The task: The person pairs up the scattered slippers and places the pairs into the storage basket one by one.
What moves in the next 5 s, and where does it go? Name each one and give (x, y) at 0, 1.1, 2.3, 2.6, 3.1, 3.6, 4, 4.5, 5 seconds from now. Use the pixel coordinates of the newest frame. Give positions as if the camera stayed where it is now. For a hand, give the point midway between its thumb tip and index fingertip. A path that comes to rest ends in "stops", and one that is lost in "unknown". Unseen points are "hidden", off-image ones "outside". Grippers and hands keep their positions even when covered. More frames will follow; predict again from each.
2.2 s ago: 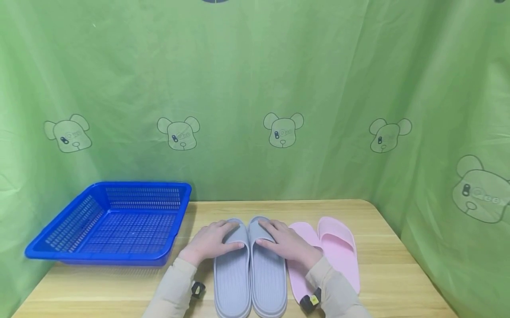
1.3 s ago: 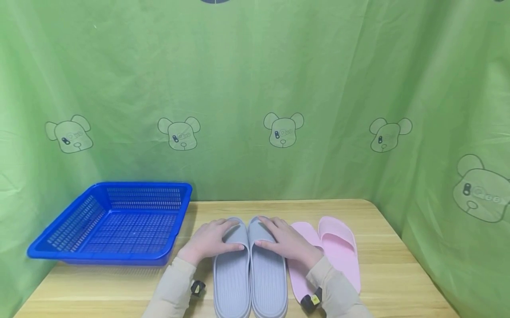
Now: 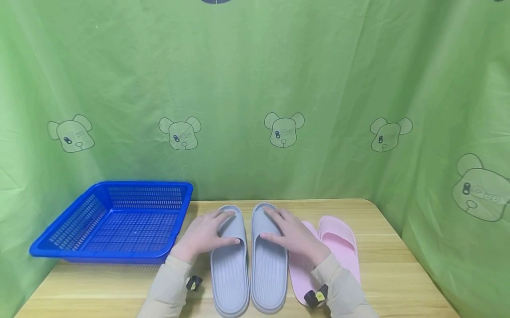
gray slipper: (229, 259) (227, 250) (221, 233) (219, 228) (216, 223) (216, 221) (217, 221) stops
gray slipper: (269, 256) (271, 247) (275, 234) (278, 230) (282, 226) (283, 222) (285, 220) (287, 216) (287, 213)
left hand: (249, 225) (245, 218) (233, 204) (231, 200) (227, 197) (226, 197) (224, 196) stops
right hand: (275, 219) (280, 214) (290, 203) (295, 199) (302, 196) (307, 194) (312, 192) (317, 189) (320, 188)

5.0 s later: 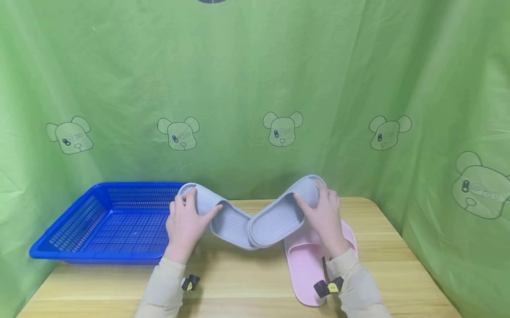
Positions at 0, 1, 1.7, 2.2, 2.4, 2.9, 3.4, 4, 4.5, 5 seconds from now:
gray slipper: (220, 220) (223, 226) (227, 228) (228, 229) (227, 229) (230, 233) (229, 235) (226, 234) (224, 234) (222, 231)
gray slipper: (287, 213) (283, 217) (282, 219) (281, 220) (281, 220) (282, 222) (276, 223) (273, 222) (270, 222) (268, 220)
left hand: (220, 196) (224, 201) (228, 204) (228, 204) (227, 204) (231, 208) (233, 211) (229, 208) (230, 208) (228, 204)
right hand: (319, 187) (316, 190) (314, 191) (314, 193) (314, 193) (315, 194) (308, 196) (308, 196) (304, 198) (301, 199)

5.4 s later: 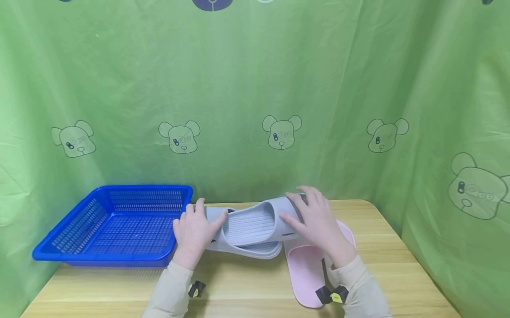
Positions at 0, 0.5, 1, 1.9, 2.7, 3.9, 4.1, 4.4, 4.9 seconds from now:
gray slipper: (222, 231) (221, 230) (221, 230) (221, 230) (225, 232) (229, 231) (232, 225) (238, 221) (239, 222)
left hand: (227, 204) (227, 203) (227, 203) (226, 203) (230, 207) (236, 210) (241, 209) (247, 214) (246, 221)
right hand: (297, 203) (292, 213) (294, 217) (289, 219) (283, 222) (287, 219) (293, 216) (300, 213) (302, 215)

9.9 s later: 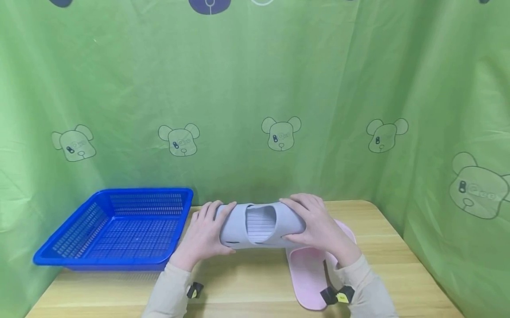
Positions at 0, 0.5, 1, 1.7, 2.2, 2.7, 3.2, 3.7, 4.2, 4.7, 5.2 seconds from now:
gray slipper: (238, 225) (236, 222) (229, 217) (216, 212) (201, 207) (188, 203) (174, 200) (160, 199) (147, 199) (131, 200) (115, 201)
gray slipper: (265, 223) (264, 219) (258, 214) (245, 204) (230, 196) (216, 190) (202, 186) (188, 183) (174, 182) (160, 184) (146, 186)
left hand: (248, 226) (242, 222) (235, 219) (222, 213) (210, 210) (196, 206) (185, 204) (172, 205) (158, 205) (142, 205) (126, 206)
right hand: (295, 218) (294, 215) (293, 213) (291, 214) (285, 216) (275, 224) (265, 236) (256, 247) (252, 253) (246, 263) (238, 274)

